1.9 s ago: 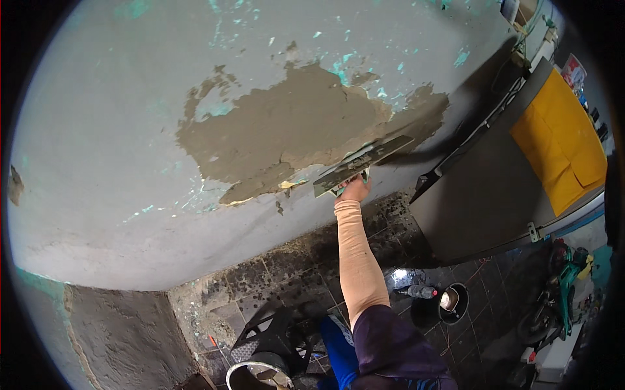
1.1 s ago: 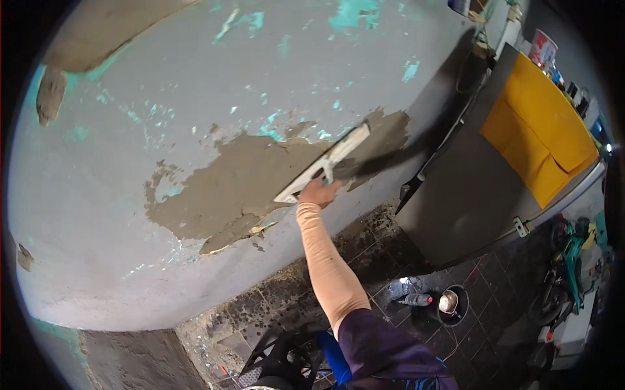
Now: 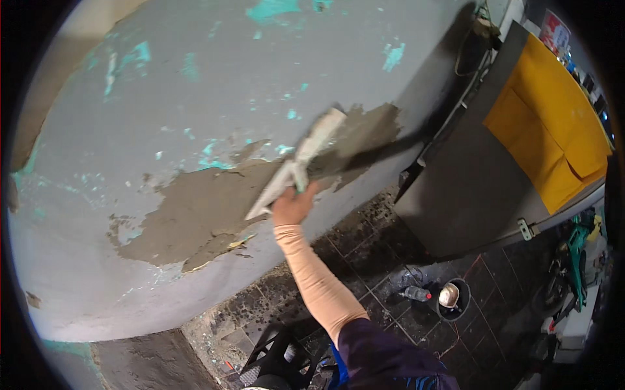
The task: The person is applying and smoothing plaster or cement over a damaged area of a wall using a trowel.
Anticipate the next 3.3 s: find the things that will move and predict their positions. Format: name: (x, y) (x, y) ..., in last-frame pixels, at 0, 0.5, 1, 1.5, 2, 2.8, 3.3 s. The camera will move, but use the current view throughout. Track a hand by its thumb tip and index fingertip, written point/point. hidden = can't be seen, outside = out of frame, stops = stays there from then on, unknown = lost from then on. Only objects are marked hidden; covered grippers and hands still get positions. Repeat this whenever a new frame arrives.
long green rectangular plastering float: (297, 164) (327, 172) (311, 206) (275, 215) (258, 218) (257, 234) (243, 205)
right hand: (293, 189)/(306, 180) (327, 194)/(336, 187) (302, 226)/(308, 222) (271, 245)/(277, 238) (262, 248)/(266, 240) (269, 246)/(273, 240) (256, 232)/(261, 225)

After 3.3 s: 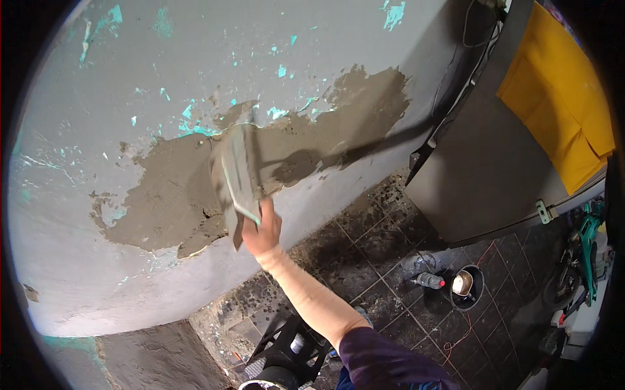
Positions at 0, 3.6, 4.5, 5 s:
long green rectangular plastering float: (238, 182) (318, 220) outside outside
right hand: (253, 212)/(259, 204) (322, 232)/(321, 224) outside outside

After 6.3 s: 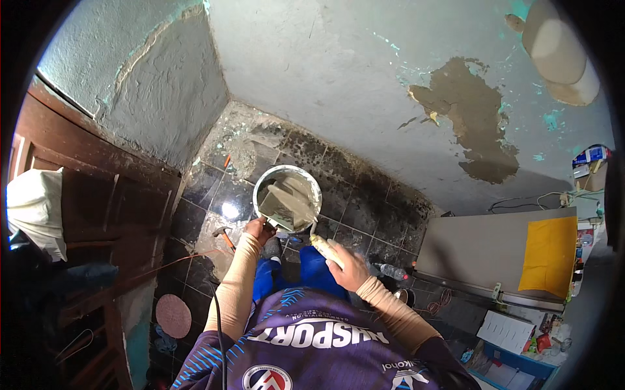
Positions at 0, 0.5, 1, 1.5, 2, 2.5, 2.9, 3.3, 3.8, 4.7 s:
long green rectangular plastering float: (278, 208) (281, 206) (270, 220) (273, 207) (268, 216) (263, 223) (257, 233) (250, 235) (248, 233) (277, 209)
pointed trowel with wooden handle: (311, 227) (297, 227) (304, 221) (300, 241) (311, 209) (307, 214) (301, 203) (288, 211) (290, 218) (314, 232)
left hand: (265, 218)/(270, 217) (264, 222)/(269, 219) (259, 234)/(263, 230) (261, 224)/(265, 222) (253, 231)/(258, 228) (251, 237)/(256, 236) (242, 247)/(248, 247) (237, 248)/(242, 248) (233, 247)/(239, 249) (260, 232)/(268, 227)
right hand: (331, 261)/(333, 241) (322, 255)/(318, 236) (323, 245)/(321, 228) (329, 275)/(325, 257) (321, 229)/(319, 213) (321, 232)/(321, 219) (307, 213)/(309, 207) (298, 219)/(299, 215) (308, 232)/(305, 230) (344, 262)/(338, 253)

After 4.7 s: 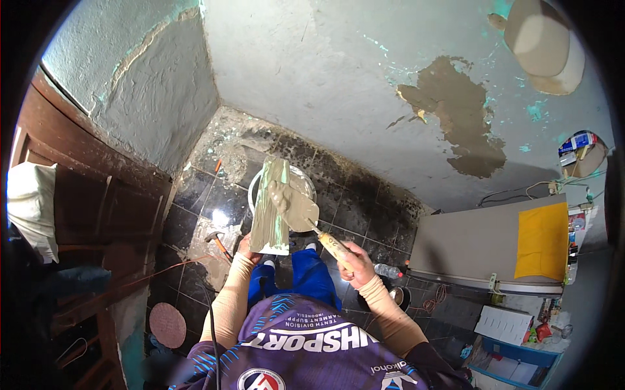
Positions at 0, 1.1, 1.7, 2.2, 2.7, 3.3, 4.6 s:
long green rectangular plastering float: (271, 208) (265, 218) (258, 216) (269, 198) (324, 166) (402, 140) (418, 135)
pointed trowel with wooden handle: (312, 225) (305, 214) (297, 214) (291, 214) stops
left hand: (255, 232)/(263, 226) (248, 237)/(257, 235) (235, 240)/(244, 238) (251, 224)/(260, 218) (313, 197)/(320, 189) (390, 165)/(391, 156) (417, 140)/(417, 136)
right hand: (343, 254)/(336, 246) (326, 244)/(327, 229) (307, 227)/(310, 223) (316, 228)/(319, 219) (397, 242)/(393, 238) (432, 174)/(428, 176) (472, 180)/(469, 182)

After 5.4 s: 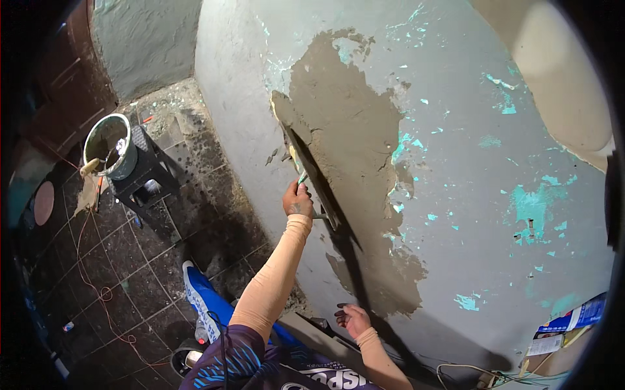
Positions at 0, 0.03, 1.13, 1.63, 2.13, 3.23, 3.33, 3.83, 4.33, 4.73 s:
long green rectangular plastering float: (308, 176) (310, 176) (308, 174) (330, 177) (335, 148) (316, 203) (307, 198) (331, 208) (351, 213) (326, 197)
left hand: (301, 184)/(302, 179) (302, 184)/(303, 179) (299, 184)/(299, 176) (317, 198)/(315, 185) (322, 162)/(319, 152) (308, 221)/(307, 210) (301, 215)/(300, 205) (321, 228)/(321, 216) (335, 230)/(334, 218) (320, 213)/(318, 203)
right hand: (346, 309)/(340, 307) (346, 309)/(340, 307) (341, 319)/(335, 317) (344, 317)/(339, 315) (343, 325)/(337, 324) (345, 325)/(339, 323) (344, 327)/(339, 325) (345, 331)/(340, 328) stops

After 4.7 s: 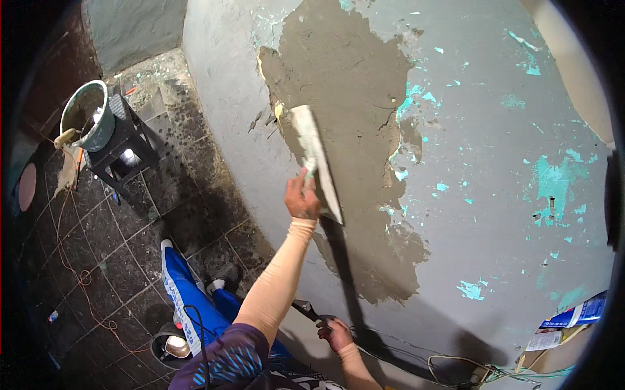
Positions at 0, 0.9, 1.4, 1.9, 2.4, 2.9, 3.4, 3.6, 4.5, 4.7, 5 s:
long green rectangular plastering float: (316, 164) (323, 169) (327, 166) (311, 159) (304, 161) (299, 160) (298, 155) (344, 197) (304, 185) (335, 207) (308, 197)
left hand: (309, 181)/(307, 170) (316, 189)/(313, 177) (321, 184)/(318, 172) (304, 176)/(302, 166) (299, 175)/(295, 167) (297, 177)/(294, 168) (297, 174)/(292, 164) (336, 218)/(334, 205) (304, 209)/(299, 197) (328, 227)/(324, 215) (305, 219)/(299, 206)
right hand: (329, 319)/(323, 318) (327, 318)/(320, 316) (329, 318)/(322, 316) (333, 329)/(326, 328) (334, 337)/(329, 335) (330, 337)/(323, 333) (330, 337)/(324, 334) (327, 342)/(321, 338) (328, 339)/(322, 336) stops

